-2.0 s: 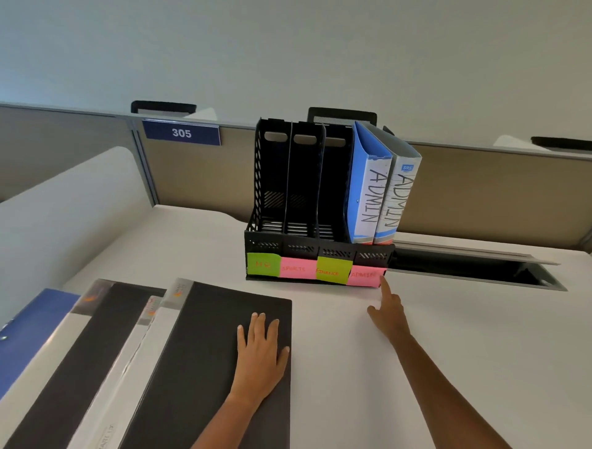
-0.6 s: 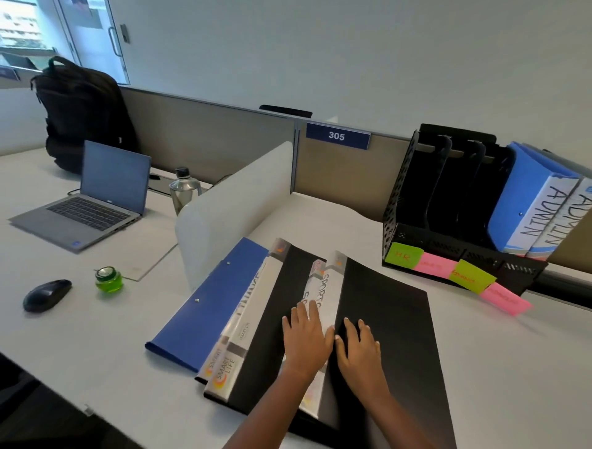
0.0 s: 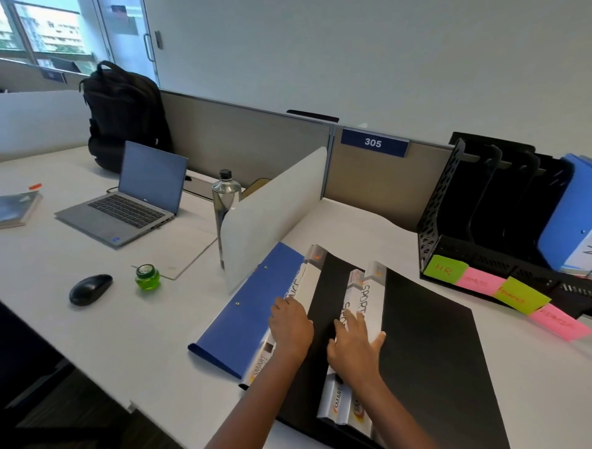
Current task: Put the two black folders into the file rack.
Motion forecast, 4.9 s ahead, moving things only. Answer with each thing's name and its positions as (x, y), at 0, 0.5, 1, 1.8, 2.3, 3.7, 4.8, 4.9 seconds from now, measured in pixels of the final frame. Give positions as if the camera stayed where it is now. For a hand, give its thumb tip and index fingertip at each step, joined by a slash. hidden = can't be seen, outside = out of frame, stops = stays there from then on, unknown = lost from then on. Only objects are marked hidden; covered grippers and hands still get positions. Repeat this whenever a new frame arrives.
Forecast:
two black FINANCE folders: (303, 333) (319, 333) (334, 329) (323, 336) (335, 317) (355, 222) (465, 246) (463, 247)
left hand: (309, 313)/(290, 298) (313, 304)/(310, 302) (322, 284)/(336, 288) (290, 306)/(287, 310) (325, 278)/(323, 290) (350, 202)/(324, 197) (454, 275)/(420, 248) (454, 268)/(422, 250)
right hand: (331, 336)/(333, 314) (326, 316)/(337, 328) (327, 308)/(338, 297) (309, 329)/(327, 314) (322, 294)/(334, 282) (380, 251)/(392, 241) (511, 276)/(537, 266) (497, 275)/(535, 265)

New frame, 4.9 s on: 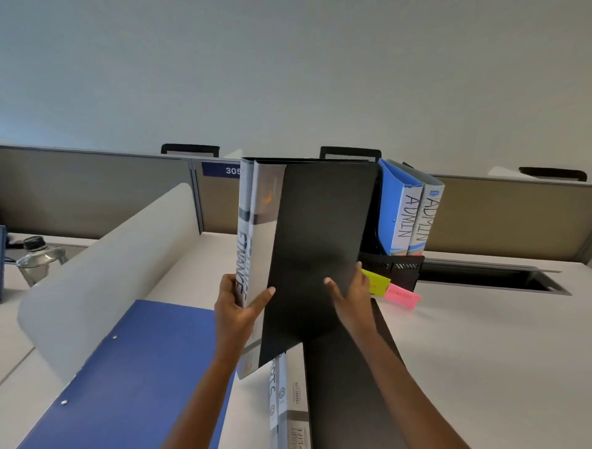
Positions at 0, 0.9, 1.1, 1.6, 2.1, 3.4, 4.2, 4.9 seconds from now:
two black FINANCE folders: (301, 259) (399, 216) (416, 197) (446, 145) (417, 153) (382, 192) (381, 195) (378, 199)
left hand: (274, 290)/(249, 278) (391, 234)/(373, 226) (429, 232)/(411, 219) (435, 237)/(394, 197) (417, 233)/(382, 196) (365, 243)/(364, 242) (361, 246)/(364, 239) (334, 327)/(323, 305)
right hand: (325, 279)/(354, 259) (377, 206)/(405, 192) (414, 192)/(441, 180) (428, 172)/(463, 150) (405, 171)/(432, 152) (368, 214)/(389, 202) (366, 250)/(379, 240) (344, 350)/(344, 333)

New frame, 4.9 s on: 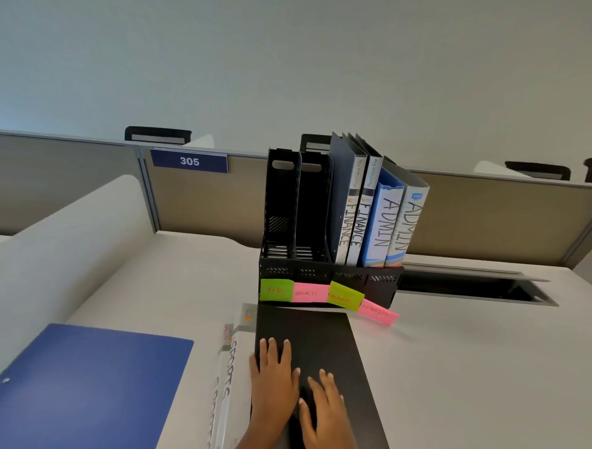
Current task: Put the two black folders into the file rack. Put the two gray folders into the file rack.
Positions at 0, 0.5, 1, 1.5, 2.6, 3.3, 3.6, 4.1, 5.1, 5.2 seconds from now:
two SPORTS folders, gray and black: (301, 380) (301, 380) (301, 380) (316, 398) (321, 392) (307, 324) (303, 278) (335, 265) (362, 161) (387, 152)
left hand: (294, 356)/(285, 327) (268, 414)/(251, 377) outside/(211, 425) outside (240, 409)/(240, 406) (272, 333)/(252, 308) (293, 324)/(251, 290) (314, 368)/(275, 325) (238, 258)/(260, 256) (259, 244)/(284, 244)
right hand: (299, 398)/(307, 363) (291, 445)/(303, 402) outside/(259, 433) outside/(249, 434) outside/(225, 427) (266, 326)/(282, 316) (235, 261)/(271, 274) (277, 287)/(318, 262) (307, 255)/(345, 223) (329, 230)/(362, 208)

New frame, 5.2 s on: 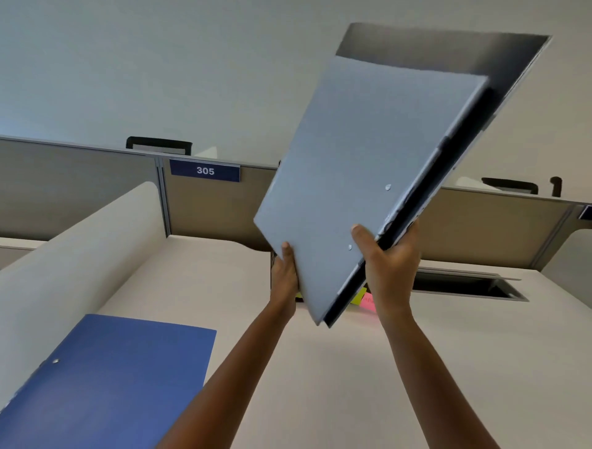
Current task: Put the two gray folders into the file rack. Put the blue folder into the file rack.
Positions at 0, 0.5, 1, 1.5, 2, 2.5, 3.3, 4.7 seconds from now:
two SPORTS folders, gray and black: (384, 167) (383, 152) (362, 175) (351, 179) (326, 206) (320, 202) (321, 208) (324, 210)
left hand: (286, 240)/(304, 242) (302, 281)/(297, 256) (294, 302)/(291, 274) (291, 296)/(292, 268) (291, 297)/(292, 270) (288, 303)/(291, 273) (288, 303)/(290, 272) (155, 419)/(140, 384)
right hand: (354, 224)/(377, 208) (360, 193)/(383, 186) (343, 207)/(363, 202) (328, 211)/(354, 208) (312, 239)/(339, 229) (324, 185)/(343, 160) (337, 161)/(342, 157) outside/(174, 400)

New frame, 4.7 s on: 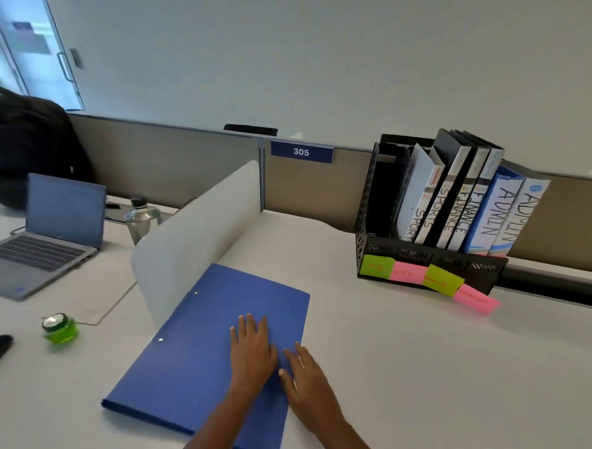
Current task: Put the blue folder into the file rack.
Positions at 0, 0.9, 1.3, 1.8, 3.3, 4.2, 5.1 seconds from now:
blue HR binder: (222, 352) (254, 351) (304, 312) (366, 272) (427, 307) (459, 127) (418, 157)
left hand: (269, 351)/(257, 322) (214, 337)/(200, 346) (283, 279)/(266, 278) (366, 253)/(341, 241) (409, 259)/(418, 265) (388, 240)/(383, 228) (378, 249)/(377, 224)
right hand: (290, 373)/(285, 339) (292, 372)/(297, 332) (323, 319)/(333, 309) (378, 244)/(368, 259) (397, 247)/(420, 242) (491, 111)/(519, 109) (412, 160)/(434, 159)

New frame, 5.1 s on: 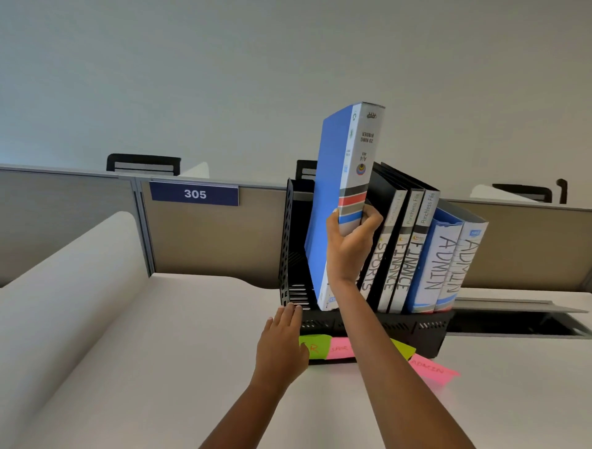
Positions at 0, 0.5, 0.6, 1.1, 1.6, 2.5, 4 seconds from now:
blue HR binder: (340, 204) (327, 212) (331, 214) (330, 212) (331, 211) (311, 238) (312, 245)
left hand: (305, 332)/(300, 292) (318, 339)/(309, 330) (313, 341)/(303, 340) (305, 296)/(297, 300) (293, 298)/(291, 300) (296, 295)/(288, 297) (301, 336)/(289, 301)
right hand: (333, 209)/(360, 205) (314, 223)/(343, 215) (318, 225)/(346, 220) (314, 226)/(333, 210) (309, 229)/(336, 212) (308, 194)/(330, 153) (384, 206)/(399, 176)

